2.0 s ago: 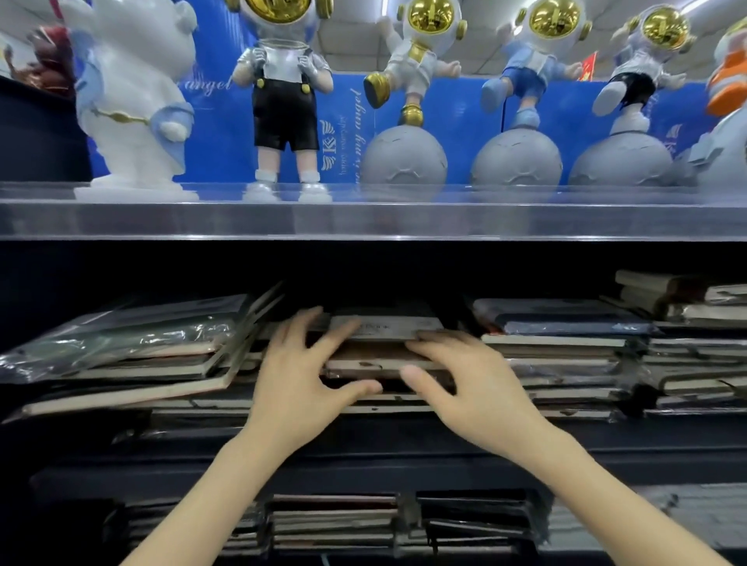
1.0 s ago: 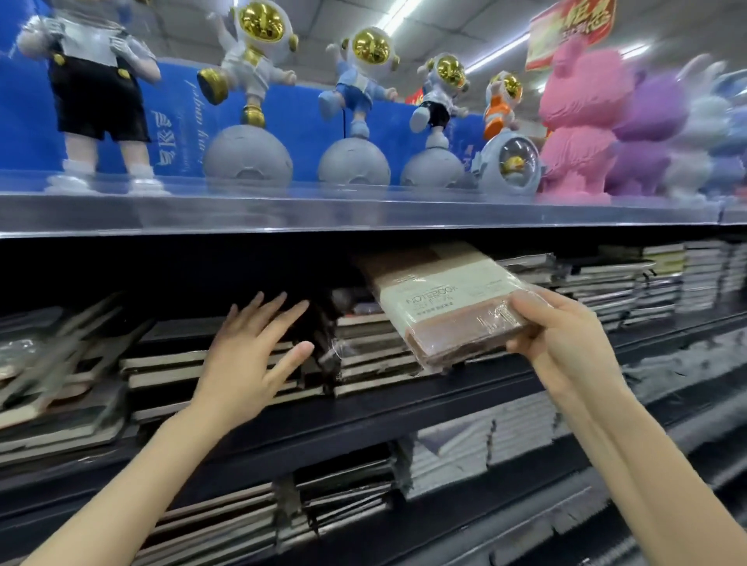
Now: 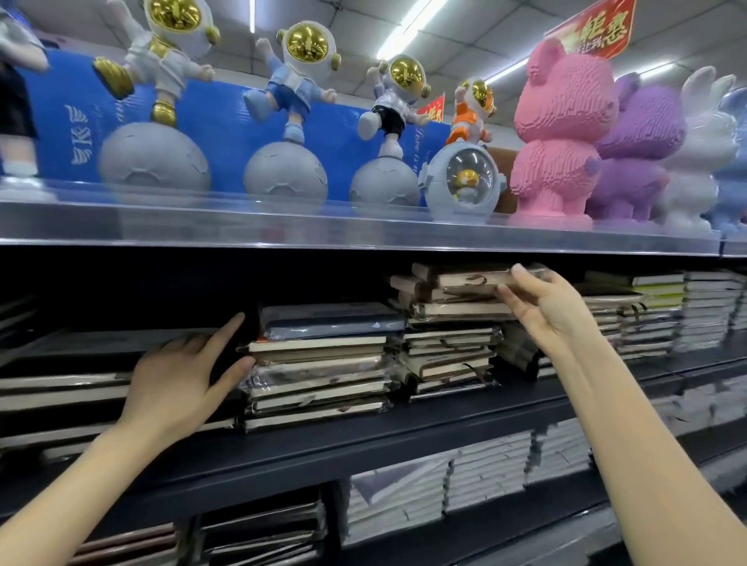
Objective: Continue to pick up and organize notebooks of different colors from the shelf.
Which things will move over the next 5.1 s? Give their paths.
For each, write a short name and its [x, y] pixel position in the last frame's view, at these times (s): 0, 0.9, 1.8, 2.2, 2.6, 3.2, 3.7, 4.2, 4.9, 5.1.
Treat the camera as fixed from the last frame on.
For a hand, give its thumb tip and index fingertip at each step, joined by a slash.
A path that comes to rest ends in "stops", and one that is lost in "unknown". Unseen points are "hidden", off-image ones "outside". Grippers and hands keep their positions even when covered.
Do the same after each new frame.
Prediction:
dark notebook with white NOTEBOOK band: [99, 348] [99, 348] [108, 385] [97, 396] [283, 321] [314, 315] stops
black B5 notebook: hidden hidden hidden hidden [28, 380] [28, 380] [88, 374] [90, 412] [235, 343] [292, 307]
left hand: [252, 354]/[242, 312] [95, 381]/[88, 375] [27, 429]/[50, 408] [27, 493]/[73, 425] [228, 354]/[235, 335] [146, 358]/[147, 347] outside outside outside [12, 420]/[5, 395]
right hand: [511, 266]/[518, 268] [134, 372]/[168, 328] [193, 384]/[208, 367] [180, 394]/[165, 366] [350, 313]/[350, 307] [270, 373]/[283, 354] [117, 410]/[155, 372] [131, 418]/[217, 361] [289, 333]/[314, 301] [327, 300]/[347, 295]

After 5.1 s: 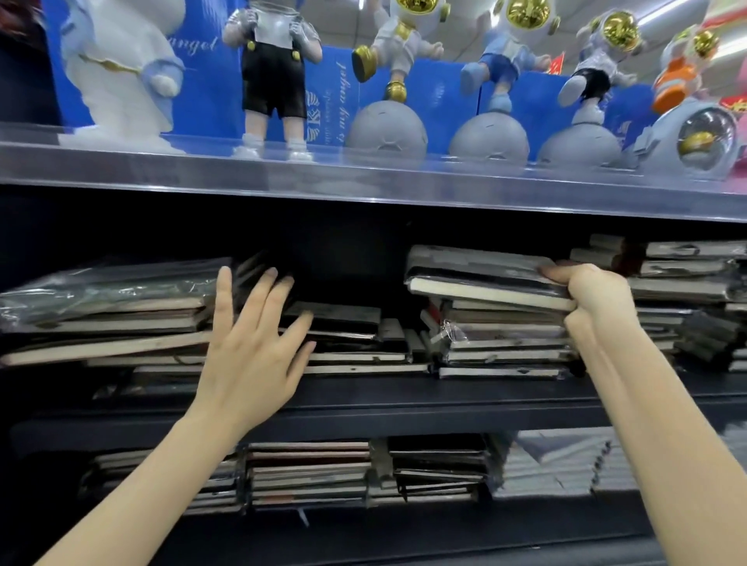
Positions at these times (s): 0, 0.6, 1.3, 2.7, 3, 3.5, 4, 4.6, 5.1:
black B5 notebook: [488, 271] [515, 263] stops
navy notebook with gold logo: [338, 317] [338, 317] [344, 330] [661, 401] [733, 337] outside [703, 242] stops
left hand: [302, 338]/[289, 320] [372, 341]/[339, 311] [352, 357]/[345, 327] [429, 297]/[399, 283] [561, 306]/[522, 280] [552, 292]/[519, 272] [720, 263]/[674, 226] [634, 323]/[617, 296] [333, 363]/[300, 337]
right hand: [528, 266]/[539, 263] [569, 272]/[594, 262] [380, 340]/[384, 337] outside outside outside outside outside [429, 364]/[419, 336]

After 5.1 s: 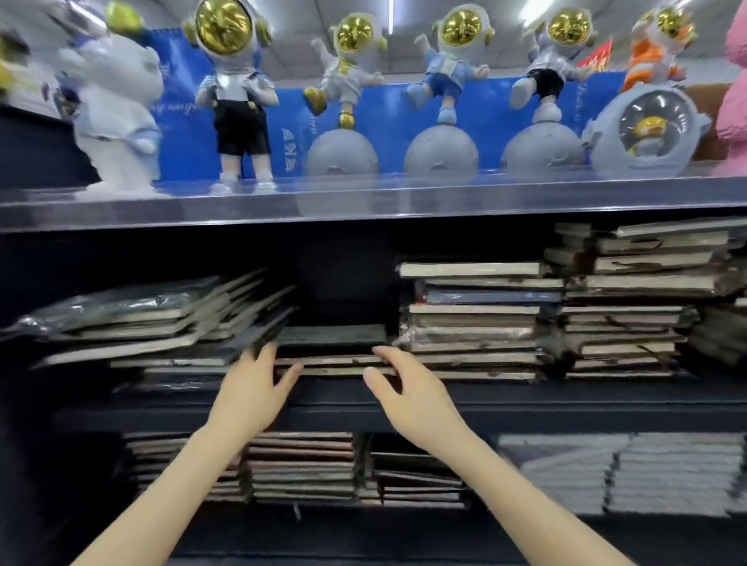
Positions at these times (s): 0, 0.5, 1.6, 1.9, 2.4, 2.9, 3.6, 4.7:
dark notebook with grey band: [333, 338] [321, 337] [283, 330] [283, 330] [283, 330] hidden hidden hidden
green notebook in plastic wrap: [123, 303] [123, 303] [123, 303] [123, 299] [134, 311] [237, 328] [289, 340] [167, 347]
left hand: [297, 365]/[276, 343] [315, 365]/[291, 330] [153, 335]/[138, 304] [148, 335]/[139, 310] [135, 344]/[144, 325] [124, 339]/[150, 313] [142, 324]/[141, 319] [129, 323]/[137, 313]
right hand: [366, 363]/[369, 339] [348, 359]/[369, 333] [242, 307]/[243, 308] [174, 279]/[192, 297] [240, 324]/[248, 321] [330, 337]/[329, 331] [369, 328]/[387, 315] [332, 345]/[344, 330]

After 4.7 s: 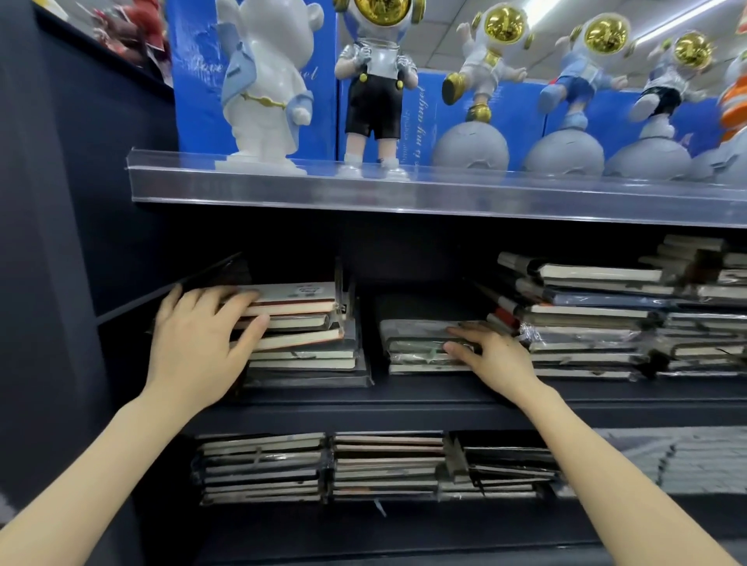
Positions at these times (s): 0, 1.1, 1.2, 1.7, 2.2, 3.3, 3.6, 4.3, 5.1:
red notebook with grey band: [286, 295] [424, 327] [430, 329] [443, 340] stops
bunch of dark notebooks with grey band: hidden [259, 298] [259, 298] [272, 303] [313, 318] [442, 321] stops
black notebook with white and red band: hidden hidden hidden hidden hidden [309, 301] [292, 302] [343, 315] [448, 296]
left hand: [262, 313]/[249, 301] [282, 338]/[279, 317] [280, 336]/[277, 314] [251, 332]/[235, 305] [293, 360]/[289, 321] [303, 308]/[287, 299] [267, 315]/[243, 298] [328, 380]/[303, 326] [418, 305]/[424, 289]
right hand: [446, 341]/[446, 326] [471, 320]/[470, 310] [478, 323]/[477, 319] [344, 285]/[353, 283] [355, 322]/[376, 300] [457, 293]/[469, 293] [327, 290]/[348, 298] [406, 312]/[413, 279] [500, 300]/[502, 292]

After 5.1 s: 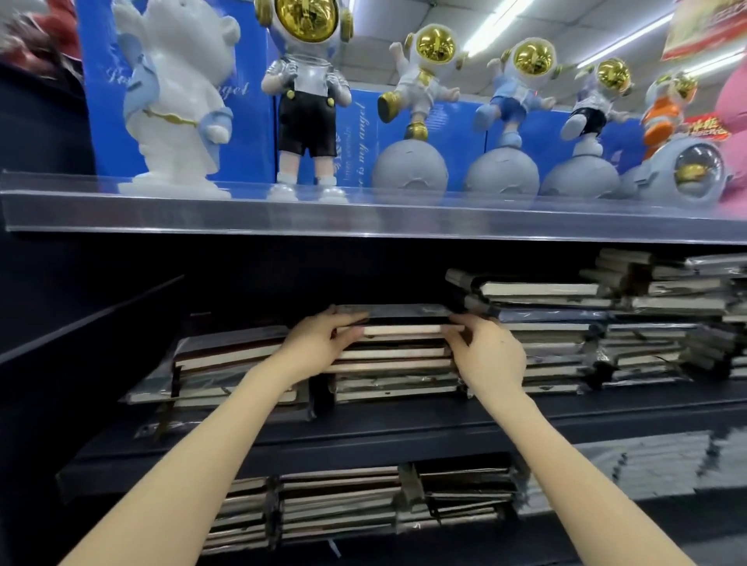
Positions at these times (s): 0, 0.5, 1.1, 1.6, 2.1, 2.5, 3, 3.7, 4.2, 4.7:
brown clasp notebook in plastic bag: [228, 347] [228, 347] [232, 345] [245, 378] [278, 387] [493, 415] outside outside [745, 407] [549, 451]
left hand: [363, 329]/[371, 311] [245, 363]/[237, 329] [164, 358]/[147, 358] [179, 369]/[167, 343] [228, 452]/[200, 375] [505, 476]/[414, 356] outside/[743, 360] [714, 324]/[712, 295] [730, 385]/[692, 381] [663, 489]/[573, 434]
right hand: [446, 320]/[449, 311] [387, 342]/[390, 331] [208, 370]/[241, 340] [265, 373]/[292, 361] [325, 415]/[315, 381] [658, 491]/[649, 427] outside outside outside [715, 467]/[679, 434]

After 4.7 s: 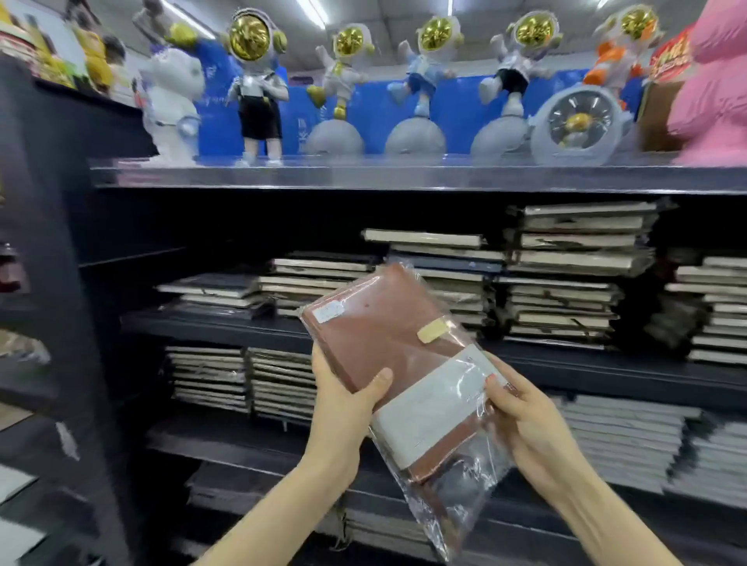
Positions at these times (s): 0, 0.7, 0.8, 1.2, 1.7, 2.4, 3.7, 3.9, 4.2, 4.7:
brown clasp notebook in plastic bag: [399, 368] [103, 325] [97, 322] [49, 316] [32, 293] [91, 285] [41, 305] [48, 306] [64, 316] [101, 323]
blue-grey notebook with white band: [212, 285] [212, 285] [212, 285] [219, 289] [214, 296] [300, 256] [295, 249] stops
grey leather notebook with clasp: hidden hidden hidden hidden hidden [163, 278] [154, 282] [149, 283] [151, 283] [74, 290]
left hand: [392, 371]/[342, 325] [82, 305]/[67, 269] [73, 304]/[54, 265] [34, 292]/[9, 243] [23, 277]/outside [88, 268]/[54, 223] [29, 283]/[7, 237] [34, 282]/[10, 238] [50, 295]/[35, 254] [95, 286]/[107, 293]
right hand: [481, 382]/[468, 355] [205, 287]/[225, 273] [210, 296]/[232, 285] [225, 293]/[250, 291] [217, 310]/[243, 291] [332, 245]/[343, 247] [205, 317]/[223, 295] [206, 316]/[223, 290] [210, 310]/[223, 294] [161, 342]/[168, 317]

